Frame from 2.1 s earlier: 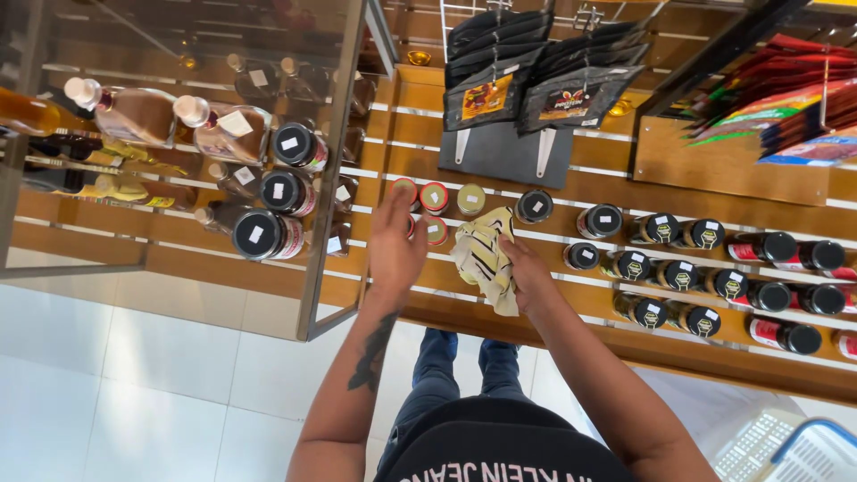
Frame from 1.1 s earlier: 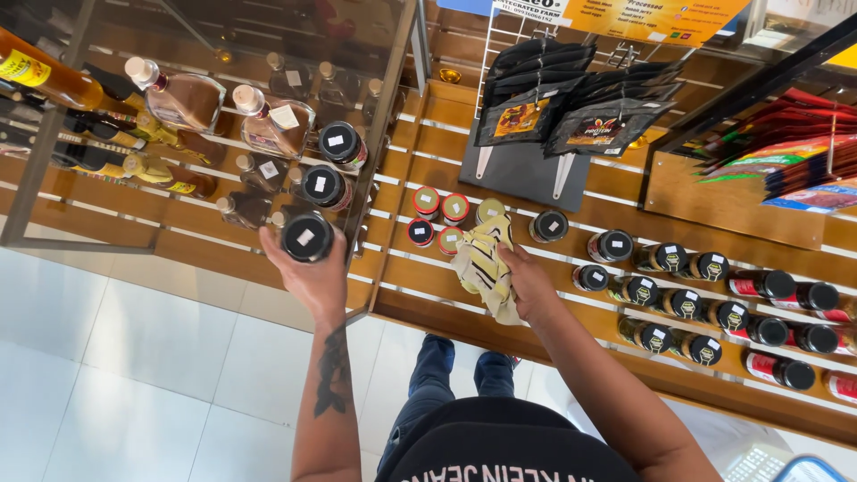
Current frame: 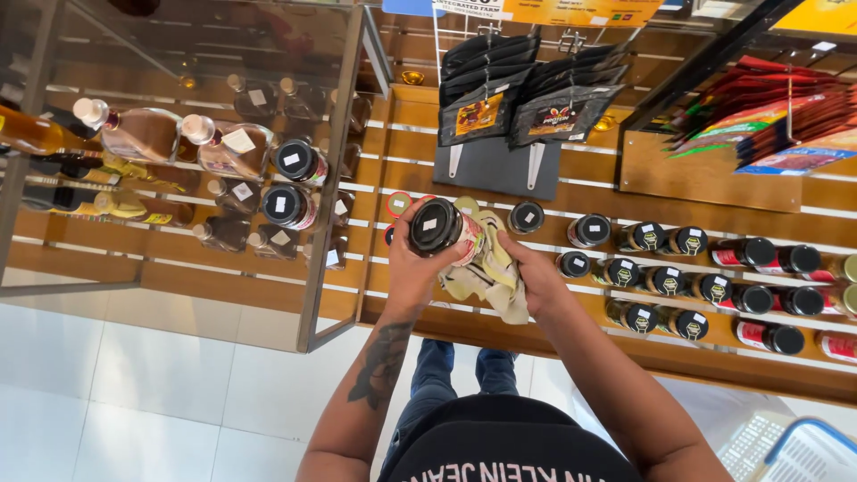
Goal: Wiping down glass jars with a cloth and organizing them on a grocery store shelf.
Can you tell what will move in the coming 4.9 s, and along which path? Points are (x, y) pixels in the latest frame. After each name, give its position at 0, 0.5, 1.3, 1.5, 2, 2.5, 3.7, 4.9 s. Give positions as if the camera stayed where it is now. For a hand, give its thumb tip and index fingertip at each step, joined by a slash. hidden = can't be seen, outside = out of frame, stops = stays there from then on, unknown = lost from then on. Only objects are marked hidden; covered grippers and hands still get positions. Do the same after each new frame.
yellow patterned cloth: (487, 268) (501, 288) (547, 311) (548, 305) (547, 296) (558, 283) (549, 288) (497, 238)
black-lidded jar with red and white label: (441, 228) (470, 235) (536, 255) (536, 252) (535, 248) (537, 248) (527, 249) hidden
left hand: (471, 249)/(423, 203) (493, 260)/(451, 211) (540, 273)/(531, 232) (533, 270)/(533, 231) (529, 267)/(530, 229) (528, 248)/(515, 218) (513, 260)/(514, 262) (426, 242)/(419, 220)
right hand: (506, 233)/(488, 244) (516, 262)/(511, 263) (550, 283)/(553, 260) (549, 279)/(554, 259) (547, 269)/(550, 251) (556, 251)/(557, 239) (544, 256)/(541, 255) (501, 231)/(508, 214)

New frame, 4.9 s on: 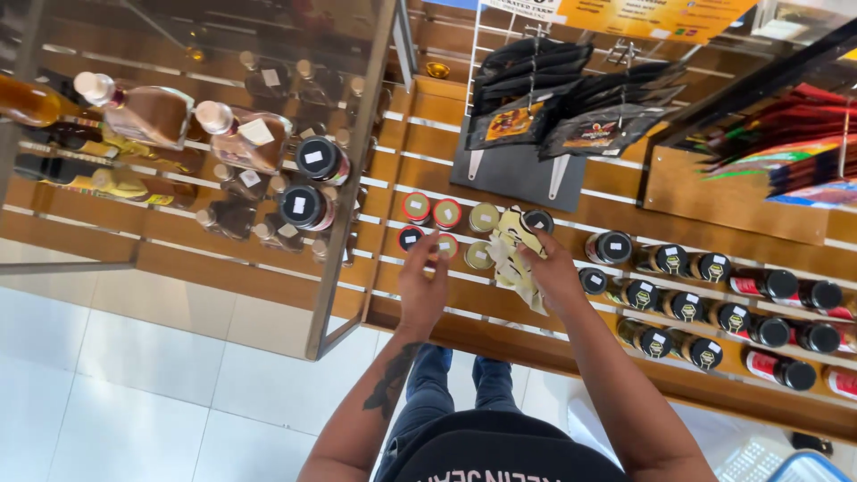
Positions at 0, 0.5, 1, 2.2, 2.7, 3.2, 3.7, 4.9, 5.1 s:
yellow patterned cloth: (516, 254) (468, 258) (477, 257) (536, 237) (604, 282) (602, 283) (623, 284) (645, 284) (649, 286)
black-lidded jar with red and white label: (307, 208) (305, 211) (322, 223) (518, 268) (593, 266) (583, 226) (588, 236) (611, 246) (612, 245)
left hand: (444, 254)/(439, 232) (345, 217)/(268, 214) (355, 224)/(304, 207) (536, 282)/(529, 245) (610, 302)/(590, 239) (599, 247)/(589, 215) (606, 273)/(582, 212) (575, 228)/(586, 212) (569, 230)/(574, 212)
right hand: (521, 247)/(528, 230) (479, 246)/(486, 230) (484, 248)/(490, 229) (540, 274)/(538, 239) (618, 250)/(604, 251) (628, 268)/(625, 255) (592, 269)/(611, 240) (609, 280)/(638, 225) (612, 282)/(642, 219)

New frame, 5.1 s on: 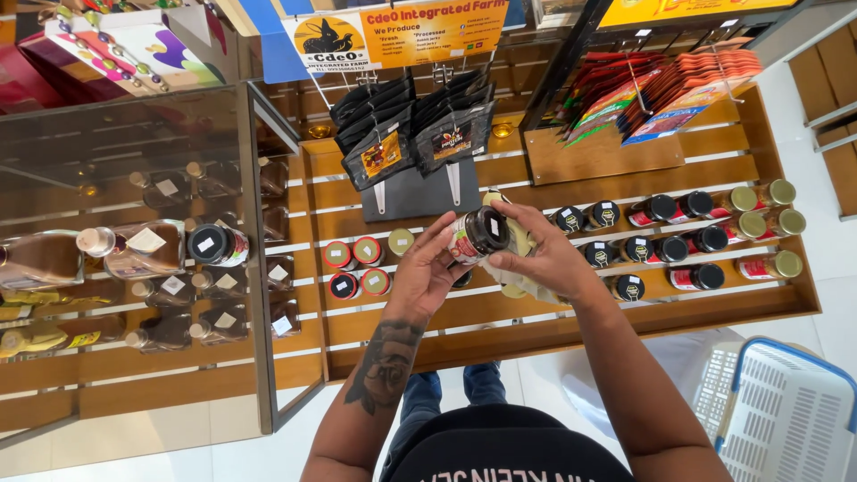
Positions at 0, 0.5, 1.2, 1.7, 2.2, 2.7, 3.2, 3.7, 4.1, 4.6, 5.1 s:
yellow patterned cloth: (517, 257) (519, 261) (540, 256) (523, 276) (509, 268) (503, 262) (504, 260) (502, 255) (499, 271) (483, 272) (397, 273)
black-lidded jar with red and white label: (461, 277) (461, 277) (461, 277) (469, 266) (459, 263) (465, 267) (465, 267) (461, 259) (461, 269) (450, 276) (450, 276)
black-lidded jar with red and white label: (481, 233) (477, 243) (500, 225) (499, 245) (490, 238) (486, 235) stops
left hand: (447, 232)/(450, 214) (449, 236)/(451, 219) (473, 209)/(476, 201) (479, 277)/(471, 254) (475, 294)/(470, 265) (463, 246)/(454, 215) (463, 244)/(455, 212) (483, 277)/(481, 246) (470, 283)/(470, 254) (447, 275)/(437, 247) (358, 270)/(332, 249)
right hand: (485, 265)/(492, 203) (489, 276)/(487, 216) (503, 245)/(501, 193) (498, 257)/(503, 225) (492, 246)/(489, 217) (488, 239)/(486, 210) (489, 237)/(488, 208) (497, 238)/(496, 207) (496, 258)/(495, 228) (488, 262)/(503, 255) (401, 262)/(411, 239)

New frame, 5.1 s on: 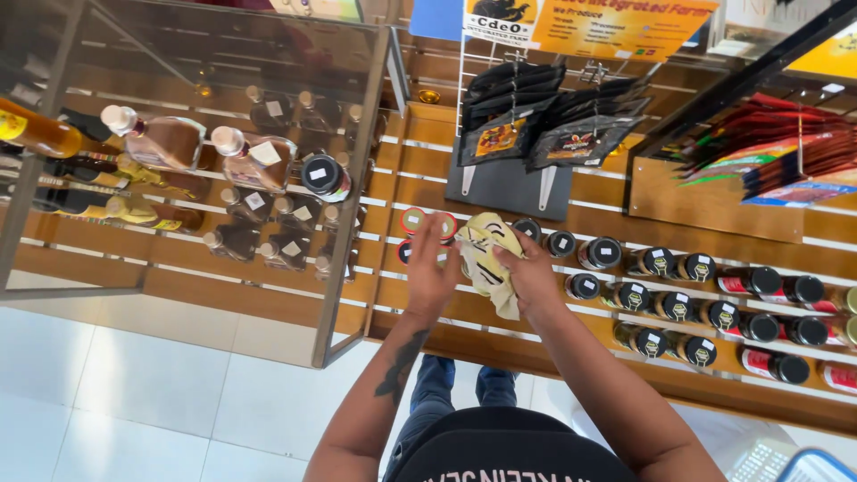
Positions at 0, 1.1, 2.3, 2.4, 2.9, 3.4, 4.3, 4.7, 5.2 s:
yellow patterned cloth: (487, 257) (451, 232) (570, 251) (575, 250) (568, 234) (573, 245) (580, 331) (583, 333) (572, 316)
black-lidded jar with red and white label: (325, 177) (346, 183) (545, 210) (551, 215) (546, 208) (546, 217) (567, 298) (578, 298) (572, 281)
left hand: (459, 242)/(445, 214) (372, 188)/(328, 167) (571, 237)/(540, 188) (578, 244)/(546, 194) (565, 234)/(535, 193) (567, 238)/(540, 200) (570, 314)/(574, 278) (571, 309)/(587, 277) (531, 293)/(532, 255)
right hand: (497, 248)/(510, 228) (455, 225)/(463, 193) (584, 221)/(572, 222) (586, 215)/(574, 216) (573, 216)/(575, 205) (576, 228)/(578, 216) (572, 322)/(583, 285) (573, 313)/(590, 279) (571, 297)/(585, 268)

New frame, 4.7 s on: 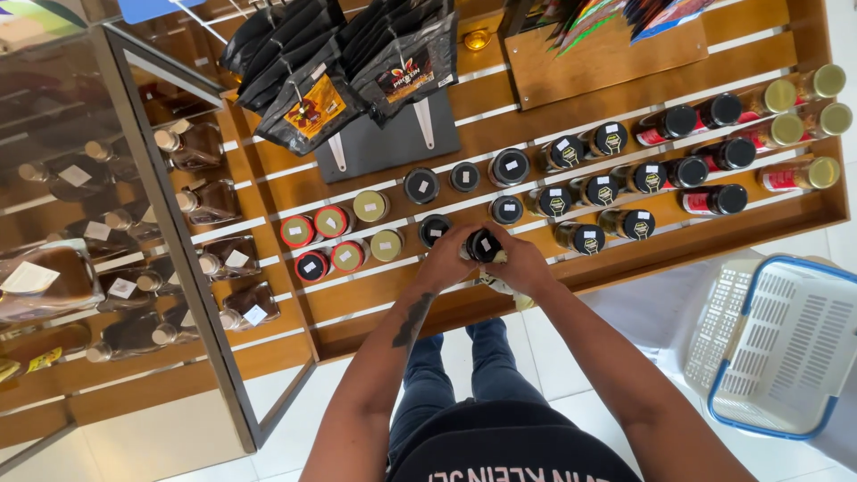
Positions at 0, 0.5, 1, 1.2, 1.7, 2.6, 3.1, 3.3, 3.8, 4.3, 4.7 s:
yellow patterned cloth: (498, 280) (488, 260) (482, 258) (480, 257) (479, 256) (464, 269) (463, 284) (477, 270) (452, 269) (463, 256) (467, 233)
black-lidded jar with red and white label: (481, 246) (478, 226) (471, 225) stops
left hand: (477, 261)/(481, 220) (446, 250)/(429, 214) (446, 248)/(427, 219) (446, 247)/(433, 214) (438, 246)/(429, 216) (464, 237)/(454, 231) (461, 247)/(446, 241) (455, 255)/(440, 250) (448, 233)/(442, 237) (459, 234)/(450, 229) (443, 198)/(458, 204)
right hand: (480, 265)/(486, 220) (480, 241)/(484, 205) (474, 237)/(476, 204) (472, 237)/(474, 203) (473, 238)/(476, 197) (459, 252)/(455, 230) (454, 266)/(456, 241) (477, 258)/(477, 233) (447, 265)/(446, 240) (486, 212)/(487, 196) (450, 213)/(462, 200)

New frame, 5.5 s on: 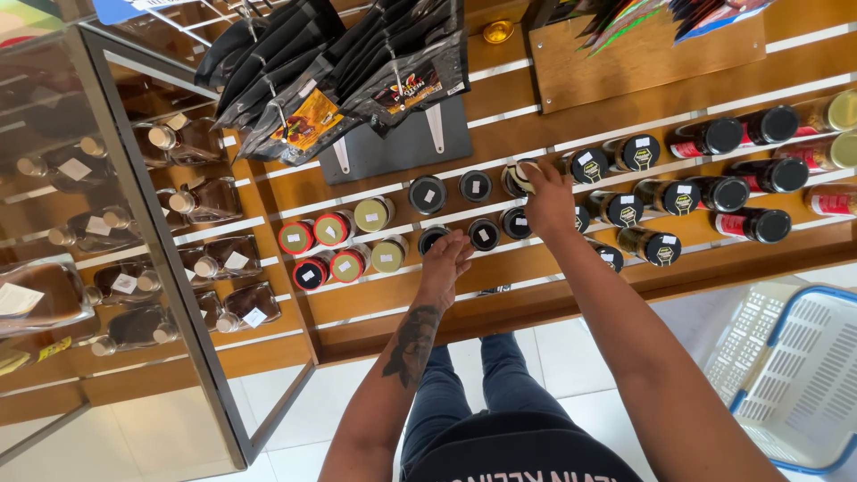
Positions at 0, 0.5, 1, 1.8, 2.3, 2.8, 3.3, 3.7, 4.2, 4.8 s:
yellow patterned cloth: (524, 177) (507, 194) (559, 150) (539, 153) (495, 263) (460, 286) (404, 330) (355, 359) (389, 409) (394, 380)
wide black-lidded jar with Bangus label: (518, 179) (518, 179) (518, 179) (515, 181) (465, 257) (382, 269) (350, 286) (361, 260) (334, 279) (356, 267)
left hand: (460, 238)/(459, 231) (453, 246)/(453, 235) (443, 254)/(443, 243) (449, 249)/(447, 238) (486, 317)/(457, 216) (375, 274)/(375, 242) (278, 283)/(345, 253) (295, 260)/(346, 234) (240, 284)/(321, 239) (278, 265)/(327, 227)
right hand: (533, 197)/(522, 165) (515, 214)/(509, 189) (545, 175)/(535, 156) (498, 202)/(523, 160) (451, 310)/(452, 231) (443, 291)/(456, 197) (405, 326)/(354, 310) (371, 370)/(312, 371) (393, 420)/(335, 397) (379, 381)/(343, 329)

